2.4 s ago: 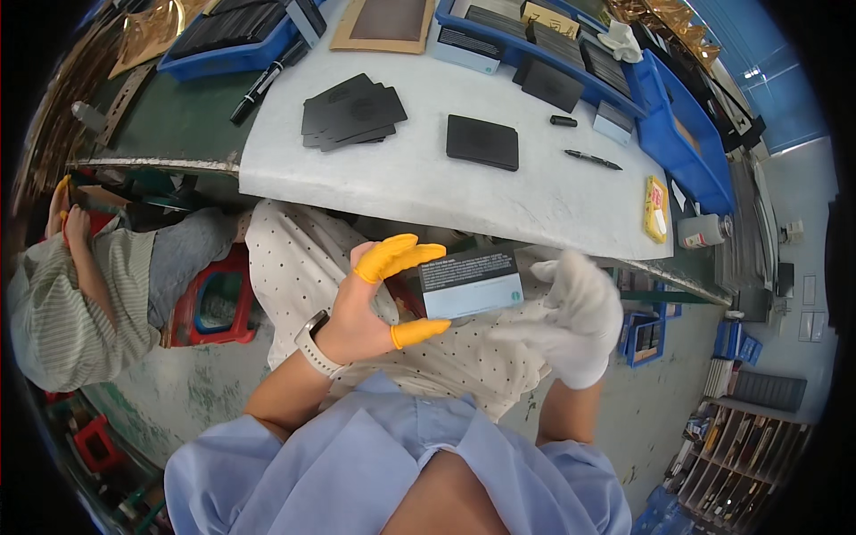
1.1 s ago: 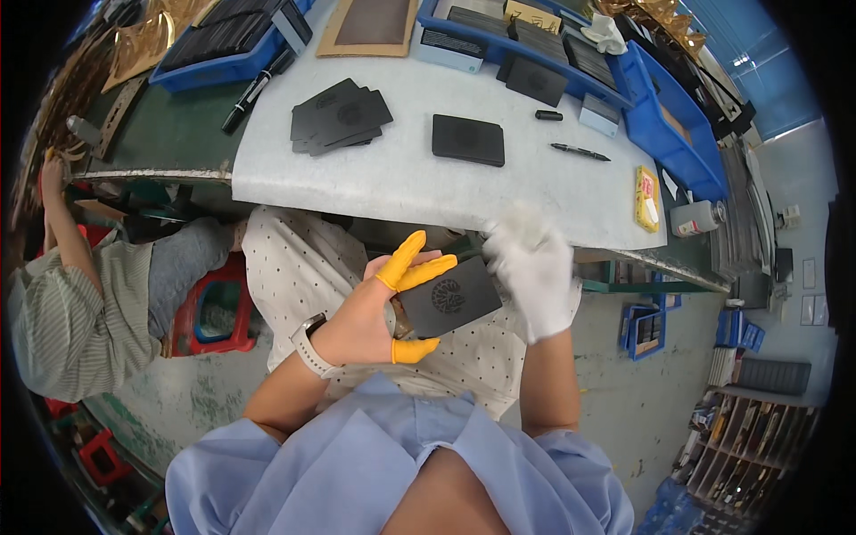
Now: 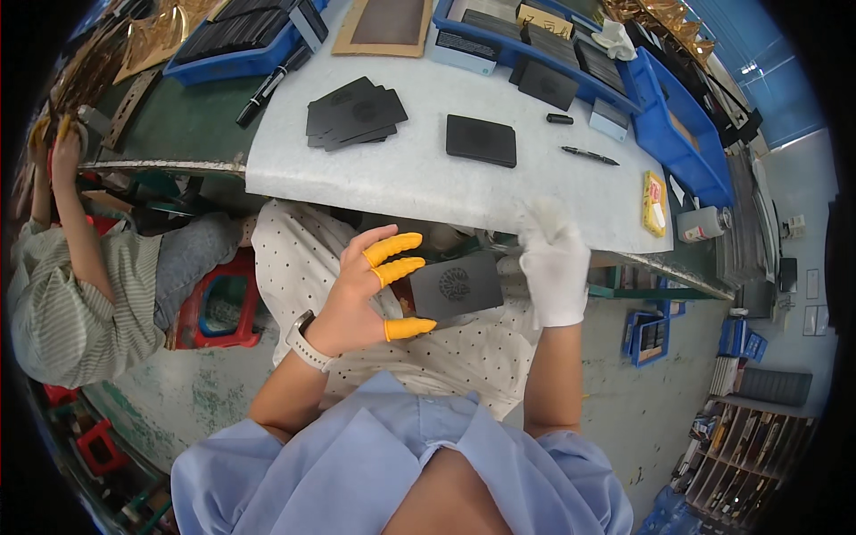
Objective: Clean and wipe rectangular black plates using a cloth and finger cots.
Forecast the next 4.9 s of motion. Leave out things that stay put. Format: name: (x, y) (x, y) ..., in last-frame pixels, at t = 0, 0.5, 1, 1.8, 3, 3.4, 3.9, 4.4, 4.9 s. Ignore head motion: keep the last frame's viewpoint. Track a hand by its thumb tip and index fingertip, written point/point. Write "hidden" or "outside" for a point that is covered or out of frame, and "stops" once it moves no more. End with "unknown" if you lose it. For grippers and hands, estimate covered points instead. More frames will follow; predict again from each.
black card with light blue printed back: (456, 286) (452, 276) (477, 285) (468, 62) hidden hidden hidden hidden hidden
black card with light blue printed back: (481, 139) (481, 139) (481, 139) (481, 139) (476, 138) (478, 141) (476, 141) (490, 218) (461, 294)
small white wiping cloth: (544, 222) (569, 248) (501, 248) (515, 62) (585, 167) (583, 170) (584, 168) (595, 190) (515, 239)
left hand: (428, 325)/(427, 268) (423, 313)/(418, 258) (449, 325)/(444, 257) (428, 299)/(420, 251) (450, 170)/(447, 118) (453, 173)/(446, 118) (448, 174)/(440, 119) (463, 254)/(450, 199) (453, 325)/(442, 267)
right hand: (512, 221)/(522, 211) (540, 242)/(554, 234) (490, 262)/(498, 247) (491, 77)/(507, 52) (555, 163)/(570, 154) (557, 164)/(570, 152) (558, 161)/(573, 148) (561, 179)/(578, 166) (472, 271)/(489, 226)

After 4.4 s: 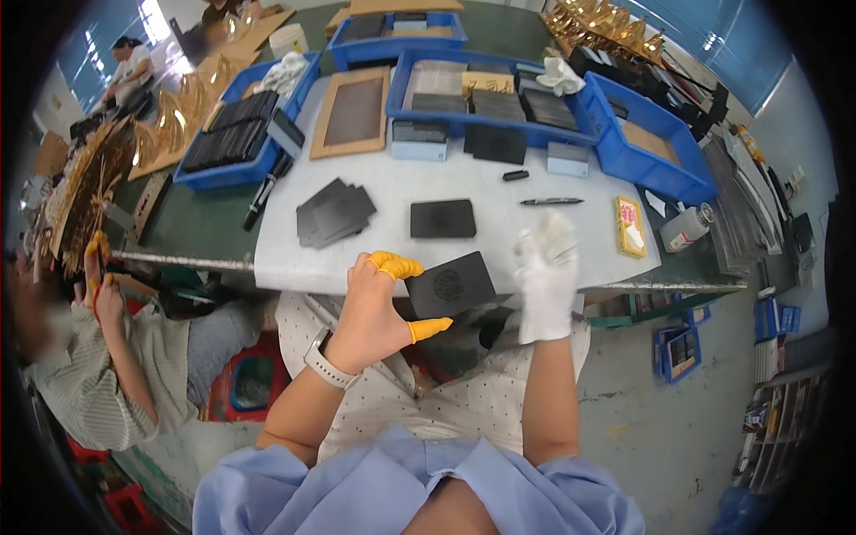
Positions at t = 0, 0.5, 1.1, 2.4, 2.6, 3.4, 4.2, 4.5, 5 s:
black card with light blue printed back: (449, 286) (437, 353) (442, 355) (437, 340) (443, 329) (446, 353) (458, 352) (451, 361) (448, 350)
small white wiping cloth: (555, 234) (479, 299) (497, 303) (477, 343) (485, 329) (537, 294) (512, 298) (478, 310) (532, 290)
left hand: (440, 319)/(419, 274) (441, 381)/(421, 333) (437, 388)/(416, 333) (440, 374)/(407, 308) (444, 378)/(392, 301) (444, 391)/(421, 308) (441, 387)/(429, 336) (444, 393)/(437, 345) (437, 391)/(423, 338)
right hand: (518, 234)/(537, 215) (446, 332)/(457, 292) (466, 320)/(474, 297) (467, 354)/(454, 337) (472, 336)/(465, 319) (503, 300)/(524, 284) (489, 297)/(497, 289) (447, 332)/(460, 303) (499, 290)/(504, 288)

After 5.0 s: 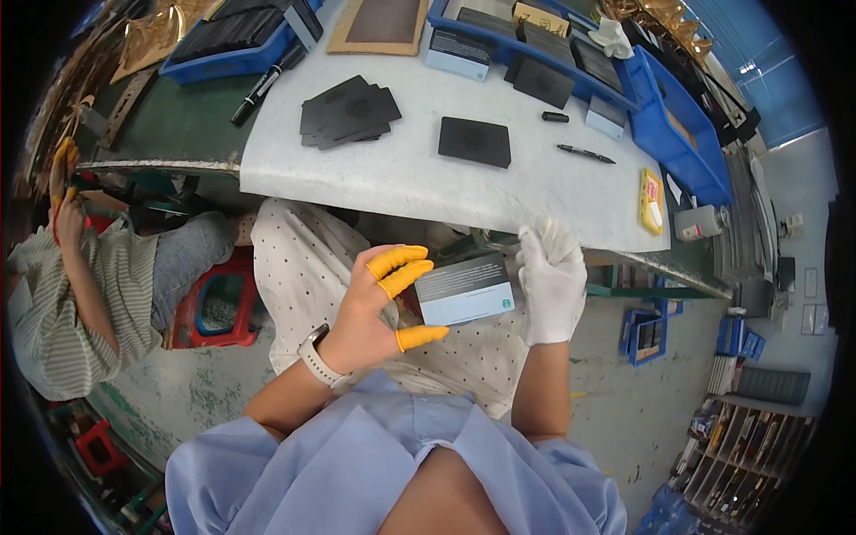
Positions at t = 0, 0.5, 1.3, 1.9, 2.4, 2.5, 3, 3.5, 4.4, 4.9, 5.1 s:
black card with light blue printed back: (464, 290) (447, 283) (446, 278) (404, 215) (345, 123) (347, 121) (350, 123) (351, 124) (355, 114) hidden hidden
fanned pile of black cards: (349, 112) (349, 112) (349, 112) (349, 112) (349, 112) (349, 112) (349, 112) (349, 112) (368, 115) (381, 123) (387, 122)
small white wiping cloth: (556, 241) (510, 254) (534, 254) (553, 229) (577, 177) (581, 182) (581, 182) (579, 181) (575, 177) stops
left hand: (439, 334)/(436, 271) (436, 330)/(405, 234) (422, 316)/(410, 250) (388, 256)/(356, 197) (339, 166)/(303, 121) (346, 165)/(308, 119) (345, 166)/(306, 122) (347, 167)/(308, 122) (347, 157)/(338, 109) (351, 164)/(353, 122) (352, 160)/(349, 125)
right hand: (522, 233)/(526, 231) (468, 270)/(505, 270) (520, 247)/(524, 233) (538, 222)/(538, 217) (561, 165)/(567, 153) (562, 170)/(571, 157) (568, 171)/(574, 159) (565, 173)/(573, 160) (555, 170)/(567, 157) (549, 168)/(559, 154) (545, 166)/(556, 153)

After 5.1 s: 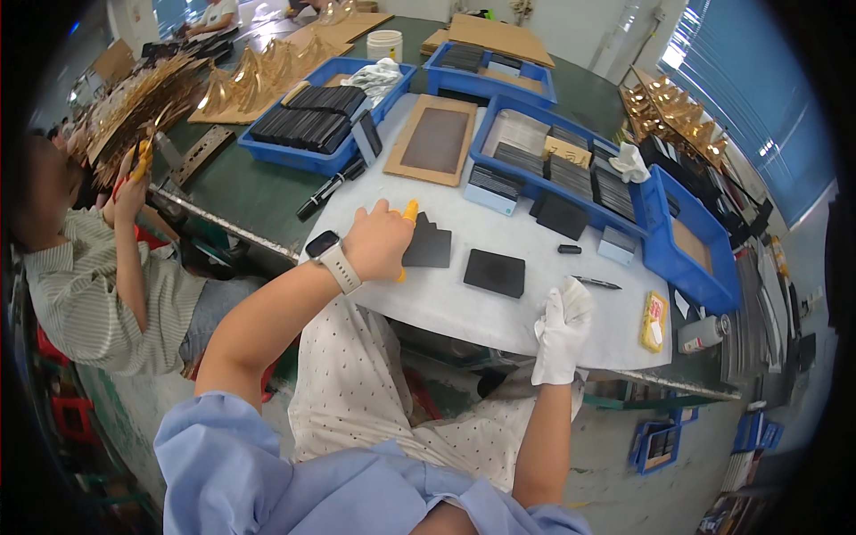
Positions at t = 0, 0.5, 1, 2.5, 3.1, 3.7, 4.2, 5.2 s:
fanned pile of black cards: (425, 243) (432, 212) (418, 225) (382, 117) hidden hidden hidden hidden
small white wiping cloth: (575, 300) (570, 296) (467, 201) (378, 74) (577, 131) (589, 200) (498, 222) (343, 238)
small stack of black cards: (559, 215) (559, 215) (559, 215) (559, 215) (559, 215) (548, 202) (485, 265) (359, 93)
left hand: (392, 271)/(394, 240) (405, 243)/(397, 214) (422, 246)/(427, 198) (409, 273)/(406, 256) (399, 259)/(395, 248) (397, 256)/(396, 248) (437, 296)/(422, 245) (372, 97)/(349, 80)
right hand: (554, 292)/(566, 280) (545, 287)/(555, 281) (438, 193)/(444, 196) (376, 83)/(389, 75) (554, 149)/(572, 136) (541, 195)/(591, 199) (481, 243)/(483, 217) (332, 238)/(332, 247)

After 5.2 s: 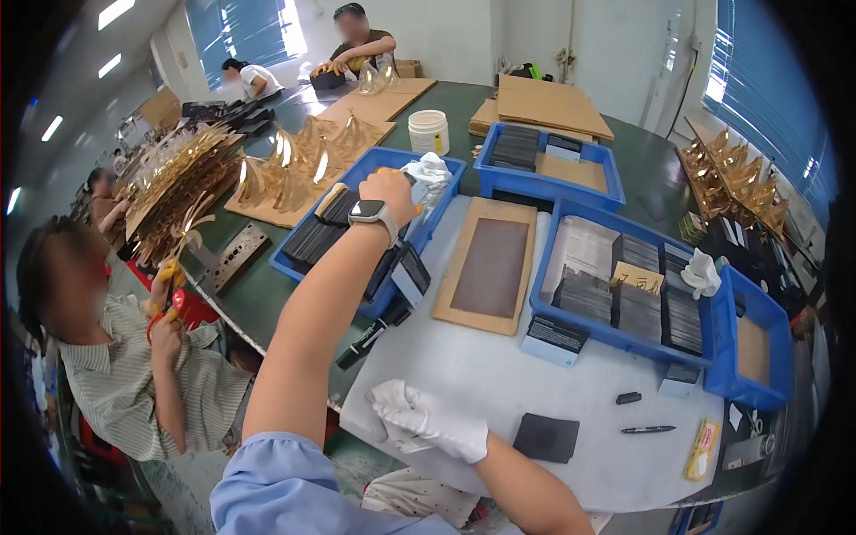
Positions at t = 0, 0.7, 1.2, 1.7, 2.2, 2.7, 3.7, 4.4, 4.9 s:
large crumpled white rag: (428, 174) (428, 174) (428, 174) (428, 174) (437, 178) (419, 149) (404, 170) stops
left hand: (422, 209)/(394, 187) (398, 240)/(418, 217) (396, 233)/(419, 210) (391, 229)/(416, 207) (428, 200)/(436, 154) (406, 158)/(415, 142) (424, 218)/(422, 198) (407, 236)/(423, 216) (424, 209)/(424, 188)
right hand: (378, 405)/(379, 404) (370, 422)/(383, 421) (377, 425)/(395, 420) (377, 425)/(398, 419) (371, 424)/(367, 417) (372, 430)/(387, 431) (371, 422)/(400, 424) (376, 429)/(384, 423) (373, 425)/(404, 424)

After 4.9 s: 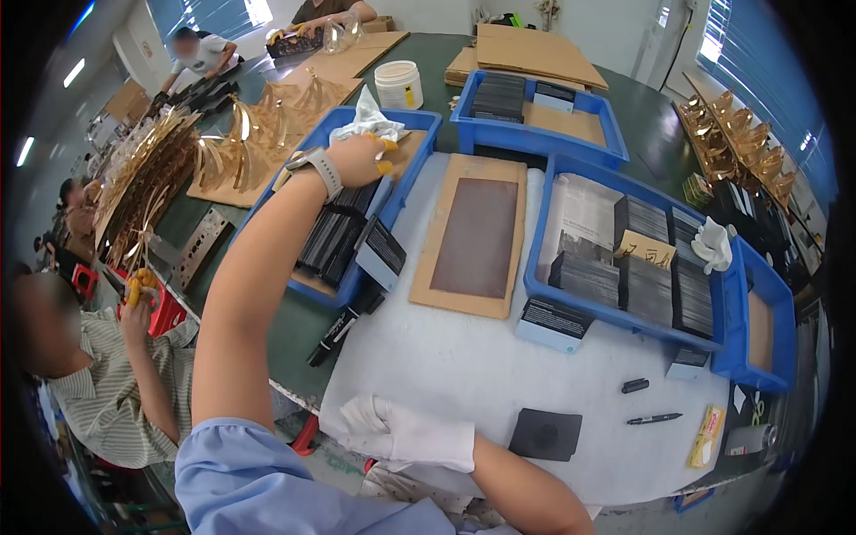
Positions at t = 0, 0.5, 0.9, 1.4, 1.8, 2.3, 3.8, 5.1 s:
small white wiping cloth: (361, 413) (360, 415) (359, 414) (363, 415) (361, 414) (359, 416) (359, 417) (630, 511)
left hand: (391, 173)/(390, 148) (379, 195)/(356, 191) (376, 193)/(348, 179) (391, 190)/(357, 160) (377, 192)/(353, 168) (376, 167)/(343, 137) (276, 170)/(271, 167) (410, 518)/(416, 510)
right hand: (347, 439)/(381, 435) (345, 444)/(359, 436) (347, 444)/(359, 434) (344, 439)/(361, 431) (350, 440)/(375, 432) (343, 441)/(359, 432) (346, 445)/(359, 440) (594, 513)/(621, 500)

